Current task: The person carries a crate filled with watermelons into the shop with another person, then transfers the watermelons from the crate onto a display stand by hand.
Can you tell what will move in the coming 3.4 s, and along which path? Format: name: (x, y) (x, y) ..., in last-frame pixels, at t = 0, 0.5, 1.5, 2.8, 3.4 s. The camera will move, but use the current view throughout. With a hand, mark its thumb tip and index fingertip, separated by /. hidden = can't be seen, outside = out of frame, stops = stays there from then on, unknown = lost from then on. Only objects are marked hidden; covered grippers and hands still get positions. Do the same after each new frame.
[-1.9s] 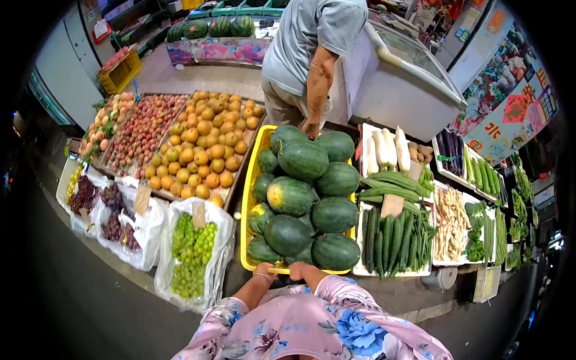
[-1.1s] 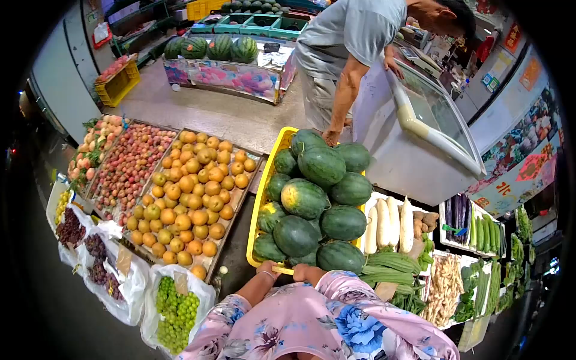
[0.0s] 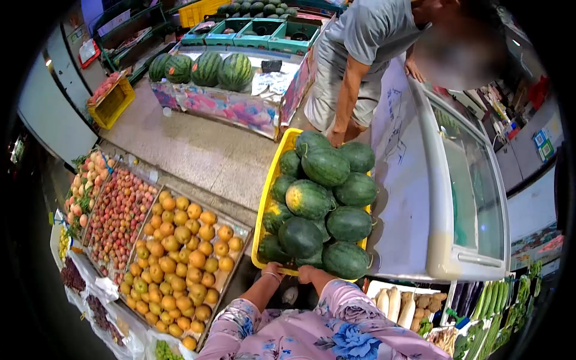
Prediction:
yellow plastic crate: (313, 204) (322, 163) (329, 120) (340, 74) (340, 74)
green oval watermelon: (326, 166) (334, 133) (335, 93) (344, 49) (344, 49)
dark green watermelon: (356, 157) (359, 128) (355, 92) (357, 54) (357, 54)
green watermelon with yellowish side: (356, 190) (358, 153) (353, 106) (357, 58) (357, 58)
green oval watermelon: (311, 144) (325, 125) hidden hidden hidden
green watermelon with yellow end: (309, 199) (318, 158) (326, 108) (339, 58) (339, 58)
green oval watermelon: (349, 223) (350, 179) (350, 122) (356, 64) (356, 64)
dark watermelon with yellow patch: (346, 259) (346, 209) (349, 141) (356, 71) (356, 71)
left hand: (279, 261)/(276, 261) (289, 205)/(286, 206) (304, 136)/(304, 140) (273, 118)/(272, 125) (294, 66)/(293, 68)
right hand: (300, 278)/(302, 275) (306, 216)/(305, 216) (321, 148)/(325, 144) (354, 102)/(354, 106) (365, 84)/(365, 89)

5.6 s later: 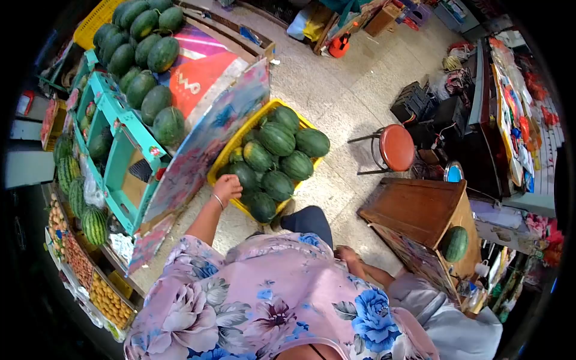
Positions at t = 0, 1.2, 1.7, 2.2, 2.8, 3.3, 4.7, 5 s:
green oval watermelon: (276, 139) (276, 139) (276, 139) (276, 139) (276, 141) (283, 142) (172, 72) (173, 69)
left hand: (236, 178)/(237, 179) (312, 153)/(307, 153) (318, 46)/(321, 50) (334, 123)/(336, 123) (285, 156)/(286, 153) (284, 164)/(274, 159) (181, 53)/(181, 56) (299, 127)/(298, 127)
right hand: (334, 250)/(335, 249) (398, 103)/(395, 104) (382, 69)/(382, 72) (324, 48)/(325, 50) (252, 140)/(254, 138) (272, 130)/(254, 130) (171, 53)/(166, 50) (253, 93)/(242, 101)

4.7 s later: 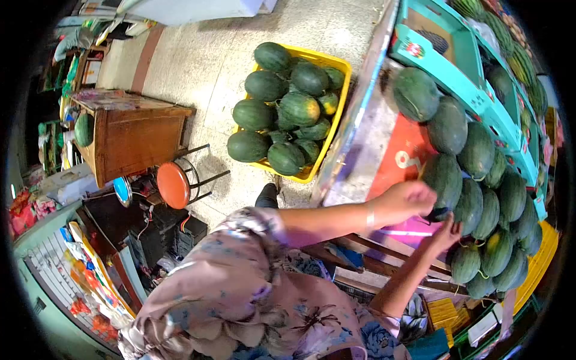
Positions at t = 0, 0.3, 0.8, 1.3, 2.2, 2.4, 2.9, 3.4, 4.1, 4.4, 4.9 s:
dark green watermelon: (248, 146) (248, 146) (250, 148) (230, 155) (387, 157) (383, 144) (391, 141) stops
green watermelon with yellowish side: (254, 114) (254, 114) (254, 114) (254, 114) (254, 114) (254, 114) (254, 114) (250, 129) (215, 157) (377, 193) (498, 191)
left hand: (431, 206)/(430, 202) (251, 154)/(253, 154) (229, 136)/(238, 143) (208, 148)/(212, 149) (374, 151)/(384, 158) (362, 140)/(382, 147) (287, 168)/(312, 176) (231, 128)/(246, 130) (183, 162)/(208, 154) (336, 180)/(345, 154) (503, 185)/(491, 197)
right hand: (451, 212)/(459, 217) (275, 155)/(288, 138) (261, 131)/(268, 137) (246, 138)/(249, 139) (397, 121)/(397, 121) (386, 114)/(403, 112) (307, 148)/(331, 136) (256, 110)/(268, 115) (226, 142)/(241, 124) (454, 216)/(432, 178) (524, 190)/(515, 185)

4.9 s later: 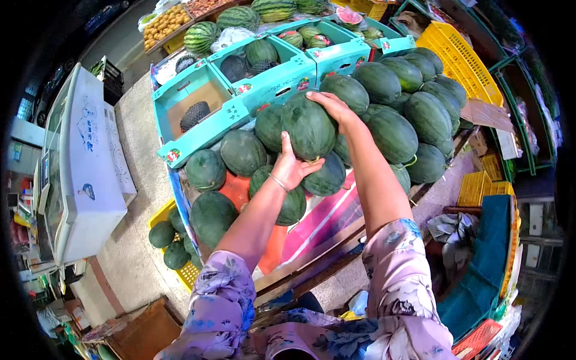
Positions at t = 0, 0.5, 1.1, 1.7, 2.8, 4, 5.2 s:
green oval watermelon: (225, 275) (225, 275) (225, 275) (220, 280) (363, 214) (355, 212) (355, 212)
green watermelon with yellow end: (198, 241) (198, 241) (198, 241) (198, 241) (198, 241) (198, 241) (166, 295)
left hand: (285, 129)/(310, 137) (315, 136)/(320, 143) (201, 290)/(207, 290) (207, 274)/(215, 271) (345, 188)/(361, 194) (198, 286)/(203, 287) (161, 308)/(146, 296)
right hand: (310, 92)/(316, 97) (305, 114)/(329, 92) (194, 308)/(195, 301) (213, 268)/(220, 266) (398, 215)/(398, 208) (189, 298)/(188, 290) (179, 274)/(166, 276)

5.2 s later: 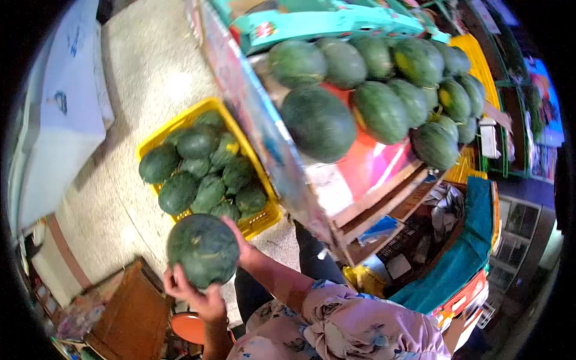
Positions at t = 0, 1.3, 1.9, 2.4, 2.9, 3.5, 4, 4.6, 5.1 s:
green watermelon with yellow end: (203, 251) (455, 111) (452, 108) stops
green oval watermelon: (177, 192) (177, 192) (177, 192) (177, 194) (192, 247) (421, 184) (418, 168) (413, 160) (409, 147)
left hand: (209, 278)/(173, 261) (466, 105)/(455, 89) (179, 189)/(178, 184) (157, 203)/(163, 204) (162, 259)/(169, 242) (432, 173)/(419, 174) (423, 151)/(425, 160) (379, 141)/(372, 144) (366, 131)/(357, 138)
right hand: (225, 210)/(199, 218) (470, 117)/(463, 114) (255, 234)/(252, 223) (172, 171)/(185, 170) (194, 217)/(191, 209) (451, 151)/(430, 150) (430, 141)/(428, 139) (418, 156)/(428, 142) (411, 165)/(427, 146)

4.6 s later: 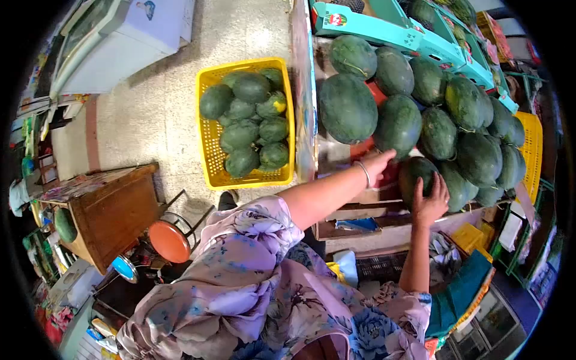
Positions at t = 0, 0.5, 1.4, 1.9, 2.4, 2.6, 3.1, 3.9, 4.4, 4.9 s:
green oval watermelon: (419, 182) (419, 168) hidden hidden (422, 172) stops
dark watermelon with yellow patch: (216, 101) (216, 101) (213, 102) (209, 139) (290, 181) (369, 190) (363, 179) (371, 182) stops
green watermelon with yellow spot: (239, 136) (239, 136) (239, 136) (239, 136) (239, 136) (239, 136) (239, 136) (238, 133) (221, 146) (259, 133)
left hand: (395, 149)/(390, 151) (387, 135)/(381, 141) (199, 114)/(209, 118) (194, 149)/(205, 149) (257, 190)/(288, 181) (353, 188)/(362, 197) (361, 187)/(362, 185) (219, 134)/(226, 139) (206, 136)/(217, 135) (235, 81)/(267, 88)
right hand: (422, 178)/(437, 170) (412, 181)/(433, 171) (209, 83)/(217, 80) (203, 122)/(211, 114) (295, 177)/(327, 136) (394, 171)/(393, 153) (382, 161)/(384, 155) (241, 118)/(254, 117) (222, 143)/(239, 132) (246, 172)/(286, 126)

